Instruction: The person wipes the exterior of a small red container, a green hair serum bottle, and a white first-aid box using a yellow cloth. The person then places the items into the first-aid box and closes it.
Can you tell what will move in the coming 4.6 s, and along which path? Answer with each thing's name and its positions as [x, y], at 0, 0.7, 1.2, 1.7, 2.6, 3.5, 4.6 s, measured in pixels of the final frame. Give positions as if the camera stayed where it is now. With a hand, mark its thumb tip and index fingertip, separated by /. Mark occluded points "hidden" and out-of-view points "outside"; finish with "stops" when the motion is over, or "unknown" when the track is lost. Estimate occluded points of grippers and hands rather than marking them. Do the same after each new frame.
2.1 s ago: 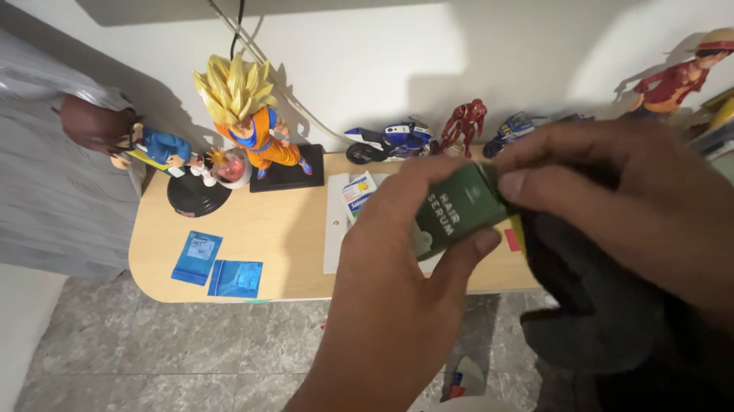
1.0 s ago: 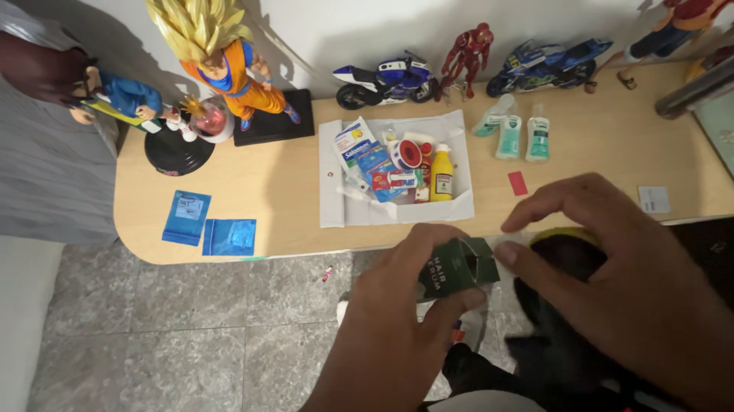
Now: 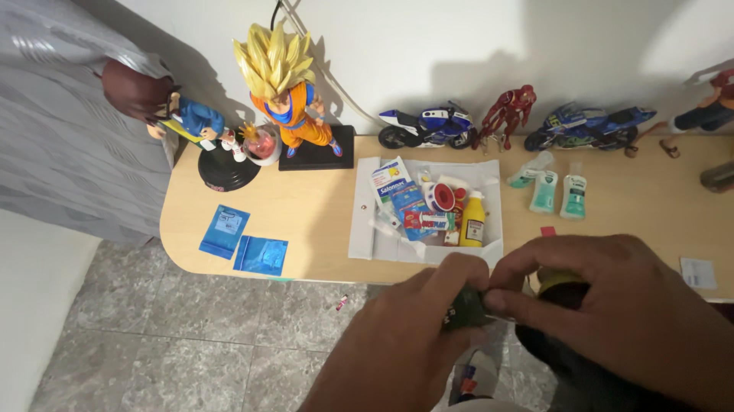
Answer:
green hair serum carton: [464, 309] [518, 303] [504, 307] [450, 267] [310, 198] [322, 198] [322, 198]
green hair serum dropper bottle: hidden hidden hidden [483, 259] [450, 222] [484, 244] [600, 178]
yellow and dark gray cloth: [562, 326] [619, 344] [593, 358] [544, 333] [459, 302] [511, 318] [665, 254]
left hand: [481, 344]/[475, 286] [544, 341]/[560, 262] [520, 340]/[532, 286] [460, 297]/[452, 242] [323, 207]/[301, 190] [494, 240]/[489, 216] [610, 192]/[602, 172]
right hand: [491, 303]/[501, 289] [558, 273]/[554, 267] [532, 318]/[529, 312] [521, 260]/[520, 254] [503, 221]/[486, 231] [528, 235]/[524, 230] [685, 196]/[677, 145]

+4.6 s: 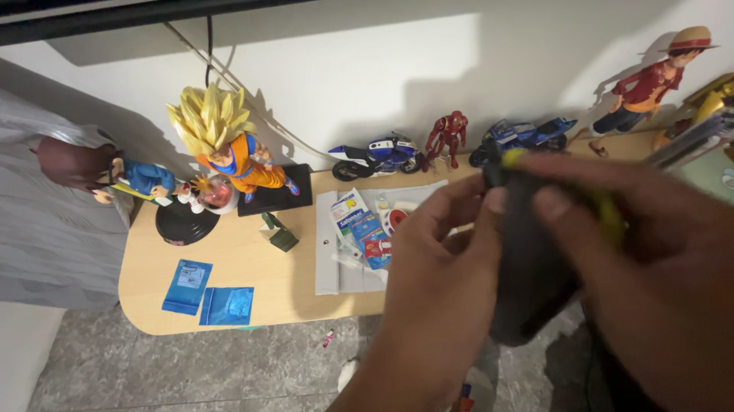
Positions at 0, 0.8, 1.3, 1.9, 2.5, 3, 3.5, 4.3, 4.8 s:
green hair serum dropper bottle: [493, 189] [481, 207] [463, 187] [476, 209] [505, 206] [448, 213] [377, 213] [304, 218] [389, 206]
yellow and dark gray cloth: [545, 252] [517, 263] [504, 297] [520, 284] [563, 269] [499, 261] [443, 253] [376, 269] [446, 273]
left hand: [498, 201]/[498, 181] [487, 224]/[484, 197] [465, 199]/[466, 175] [484, 221]/[487, 200] [514, 222]/[508, 190] [408, 211]/[455, 184] [379, 224]/[393, 197] [309, 226]/[322, 187] [390, 224]/[384, 195]
right hand: [548, 199]/[536, 155] [534, 188]/[511, 168] [505, 242]/[506, 201] [500, 265]/[518, 212] [544, 234]/[584, 176] [490, 229]/[502, 172] [430, 213]/[415, 176] [343, 227]/[340, 191] [417, 221]/[431, 186]

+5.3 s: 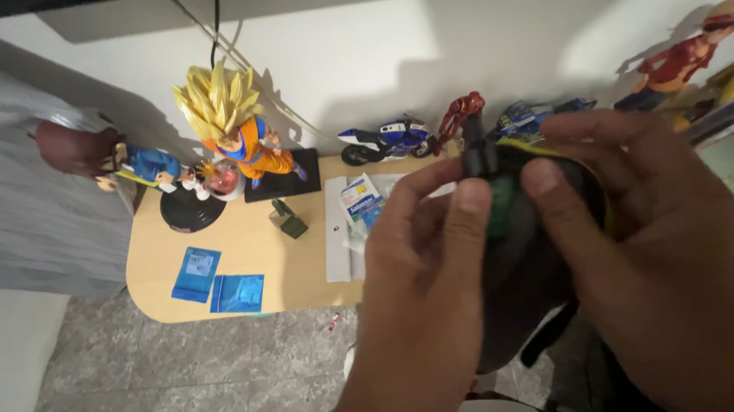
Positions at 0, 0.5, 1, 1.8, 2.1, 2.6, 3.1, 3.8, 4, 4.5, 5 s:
green hair serum dropper bottle: [489, 189] [450, 204] [458, 205] [502, 188] [525, 191] [510, 178] [515, 187] [498, 186] [481, 184] [454, 122] [510, 162]
yellow and dark gray cloth: [539, 246] [502, 276] [518, 263] [557, 232] [571, 252] [557, 270] [567, 264] [561, 238] [558, 254] [596, 204] [570, 217]
left hand: [471, 193]/[475, 180] [430, 198]/[442, 195] [436, 210]/[447, 195] [520, 205]/[492, 159] [554, 215]/[534, 166] [517, 207]/[509, 165] [513, 212]/[503, 169] [515, 201]/[498, 170] [493, 194]/[477, 171] [390, 115]/[476, 106] [464, 140]/[516, 155]
right hand: [543, 174]/[559, 133] [485, 243]/[476, 186] [503, 211]/[508, 191] [544, 193]/[528, 158] [575, 171]/[548, 168] [560, 181]/[562, 185] [564, 177]/[559, 178] [531, 221]/[535, 171] [521, 230]/[530, 170] [686, 92]/[588, 115] [543, 180]/[546, 127]

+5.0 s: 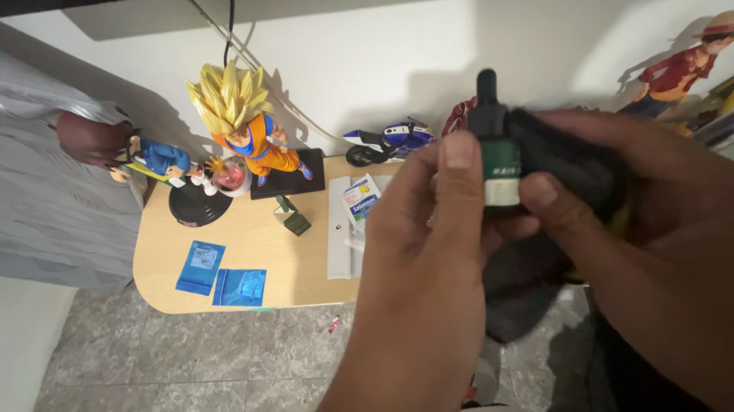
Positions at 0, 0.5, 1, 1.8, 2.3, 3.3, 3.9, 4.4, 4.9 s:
green hair serum dropper bottle: [495, 160] [500, 156] [518, 178] [518, 193] [595, 199] [574, 152] [489, 139] [531, 136] [511, 155]
yellow and dark gray cloth: [556, 217] [570, 221] [578, 209] [591, 285] [660, 284] [661, 207] [558, 193] [577, 223] [550, 272]
left hand: [450, 137]/[503, 156] [484, 161]/[509, 149] [498, 175]/[531, 195] [529, 219]/[518, 186] [616, 216]/[592, 171] [611, 152]/[571, 136] [513, 134]/[489, 112] [554, 150]/[534, 123] [531, 173]/[495, 123]
right hand: [529, 181]/[534, 130] [530, 200]/[539, 149] [521, 232]/[538, 137] [567, 228]/[537, 158] [634, 219]/[609, 161] [647, 187]/[628, 122] [536, 153]/[523, 101] [586, 136]/[513, 145] [539, 193]/[505, 196]

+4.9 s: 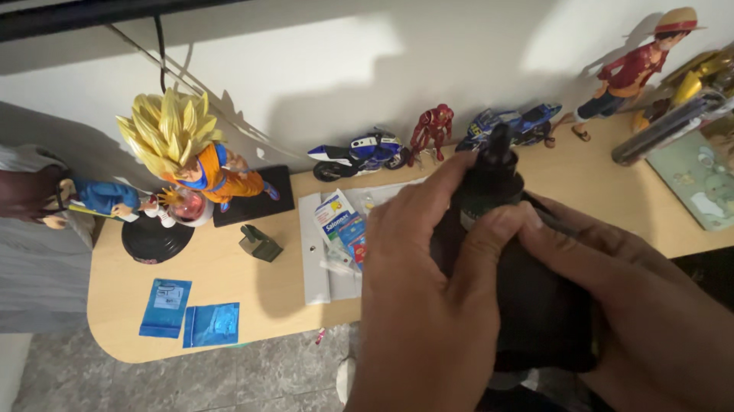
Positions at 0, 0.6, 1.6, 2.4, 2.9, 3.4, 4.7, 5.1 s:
green hair serum dropper bottle: [491, 192] [473, 201] [462, 250] [454, 246] [472, 225] [450, 237] [463, 246] [442, 255]
yellow and dark gray cloth: [539, 298] [530, 314] [519, 278] [509, 271] [526, 244] [560, 253] [539, 249] [520, 249]
left hand: [515, 213]/[470, 155] [486, 226]/[451, 173] [469, 261]/[451, 238] [449, 279]/[458, 258] [465, 241]/[468, 232] [447, 248]/[456, 237] [491, 242]/[485, 228] [467, 248]/[462, 231]
right hand: [521, 215]/[485, 216] [495, 231]/[465, 239] [506, 226]/[481, 189] [486, 211]/[484, 208] [503, 254]/[483, 221] [505, 209]/[523, 196] [542, 220]/[490, 199] [496, 230]/[489, 196]

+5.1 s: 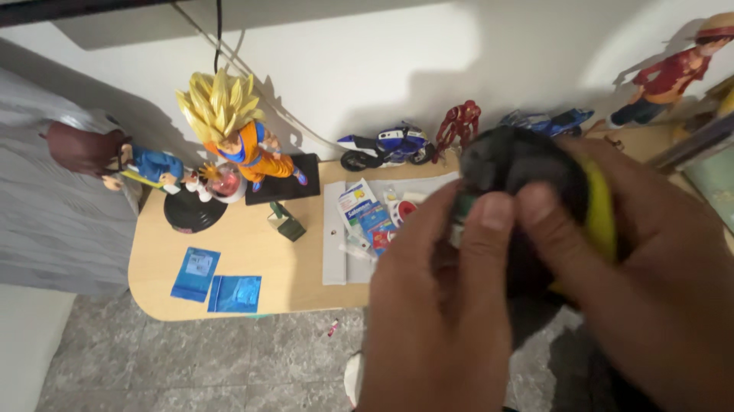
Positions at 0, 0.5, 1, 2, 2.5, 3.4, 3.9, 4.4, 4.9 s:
green hair serum dropper bottle: [467, 209] [487, 180] [486, 170] [522, 179] [501, 162] [494, 179] [492, 179] [554, 218] [592, 212]
yellow and dark gray cloth: [545, 212] [562, 214] [586, 218] [615, 195] [559, 206] [562, 229] [550, 225] [569, 293] [640, 342]
left hand: [493, 197]/[489, 192] [481, 190]/[480, 181] [472, 160]/[520, 181] [509, 172]/[512, 166] [487, 171]/[475, 157] [507, 182]/[495, 179] [530, 174]/[531, 160] [602, 248]/[551, 191] [643, 223]/[595, 200]
right hand: [523, 189]/[519, 162] [514, 207]/[540, 168] [534, 196]/[555, 150] [574, 162]/[564, 137] [523, 185]/[514, 170] [518, 206]/[523, 179] [538, 209]/[513, 180] [575, 196]/[515, 208] [632, 243]/[571, 257]

